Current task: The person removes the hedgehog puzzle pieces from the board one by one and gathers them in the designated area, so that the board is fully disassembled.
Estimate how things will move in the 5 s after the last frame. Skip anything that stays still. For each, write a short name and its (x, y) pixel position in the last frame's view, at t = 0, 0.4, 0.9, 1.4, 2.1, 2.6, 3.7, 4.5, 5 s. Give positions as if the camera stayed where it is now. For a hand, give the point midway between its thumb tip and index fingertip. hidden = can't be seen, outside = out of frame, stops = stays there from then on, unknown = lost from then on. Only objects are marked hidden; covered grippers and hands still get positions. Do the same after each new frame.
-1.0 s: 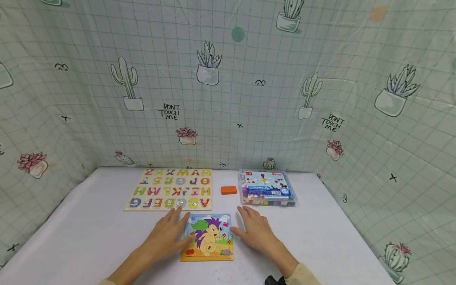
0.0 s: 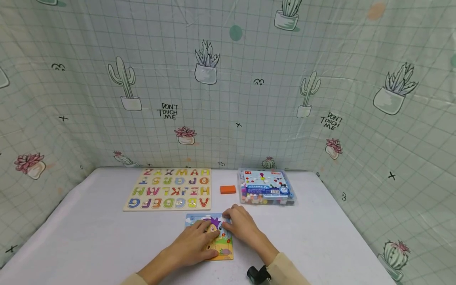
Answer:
jigsaw piece with pink butterfly and cloud: (222, 222) (222, 222) (222, 222) (222, 222) (222, 221) (223, 220) (233, 220) (248, 220) (249, 220)
right hand: (225, 219) (225, 219) (224, 216) (223, 215) (222, 215) (222, 213) (234, 211) (249, 211) (250, 212)

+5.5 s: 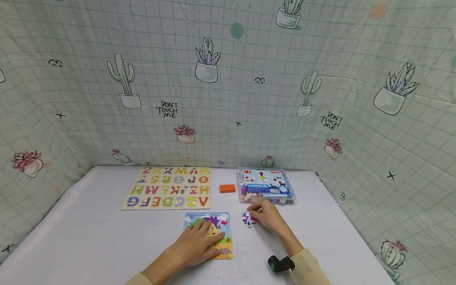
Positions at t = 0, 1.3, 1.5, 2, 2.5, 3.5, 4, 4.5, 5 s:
jigsaw piece with pink butterfly and cloud: (249, 219) (249, 217) (249, 218) (250, 219) (257, 218) (281, 221) stops
left hand: (226, 242) (217, 243) (216, 243) (216, 243) (216, 243) (215, 243) (216, 242) (218, 242) (220, 241)
right hand: (250, 211) (246, 216) (247, 217) (249, 218) (259, 215) (281, 216) (258, 213) (225, 217) (218, 218)

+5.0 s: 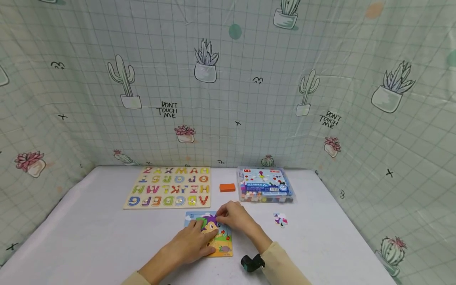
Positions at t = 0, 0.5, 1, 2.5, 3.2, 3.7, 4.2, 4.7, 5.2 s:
jigsaw piece with purple hedgehog spikes: (207, 219) (207, 219) (207, 219) (207, 216) (223, 215) (248, 216) (260, 217) (265, 217) (265, 218)
right hand: (218, 217) (217, 217) (218, 217) (215, 212) (231, 209) (255, 210) (267, 211) (271, 212) (271, 210)

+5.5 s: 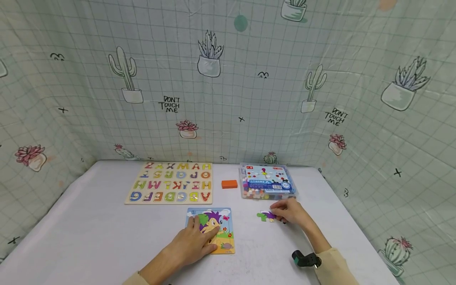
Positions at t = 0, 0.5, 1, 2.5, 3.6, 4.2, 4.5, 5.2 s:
jigsaw piece with sky and green treetop: (195, 214) (195, 214) (195, 214) (195, 214) (195, 216) (195, 216) (196, 216) (235, 212)
left hand: (221, 236) (220, 237) (223, 246) (225, 249) stops
right hand: (272, 209) (259, 206) (225, 208) (204, 210) (204, 209) (202, 208) (205, 207) (239, 204)

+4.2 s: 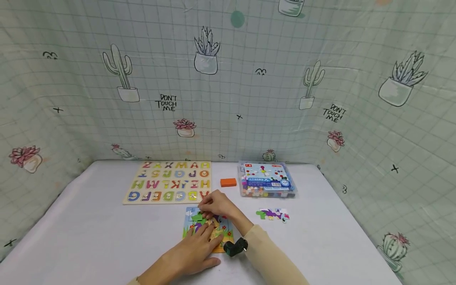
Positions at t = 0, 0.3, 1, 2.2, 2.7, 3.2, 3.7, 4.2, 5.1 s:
jigsaw piece with sky and green treetop: (194, 215) (195, 215) (234, 210) (250, 213) (250, 214) hidden hidden hidden (250, 212)
right hand: (201, 207) (203, 206) (238, 202) (254, 205) (252, 204) (238, 211) (223, 221) stops

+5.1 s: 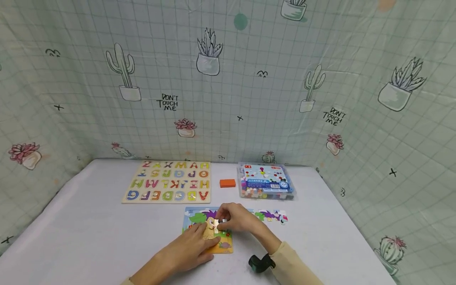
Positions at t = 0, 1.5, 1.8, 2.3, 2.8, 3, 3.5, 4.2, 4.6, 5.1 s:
jigsaw piece with hedgehog cheek and red flower: (219, 226) (230, 224) (252, 225) (282, 228) (284, 229) stops
right hand: (220, 222) (231, 215) (252, 217) (280, 220) (282, 223) (281, 223) (281, 221) (250, 218) (232, 218) (215, 219)

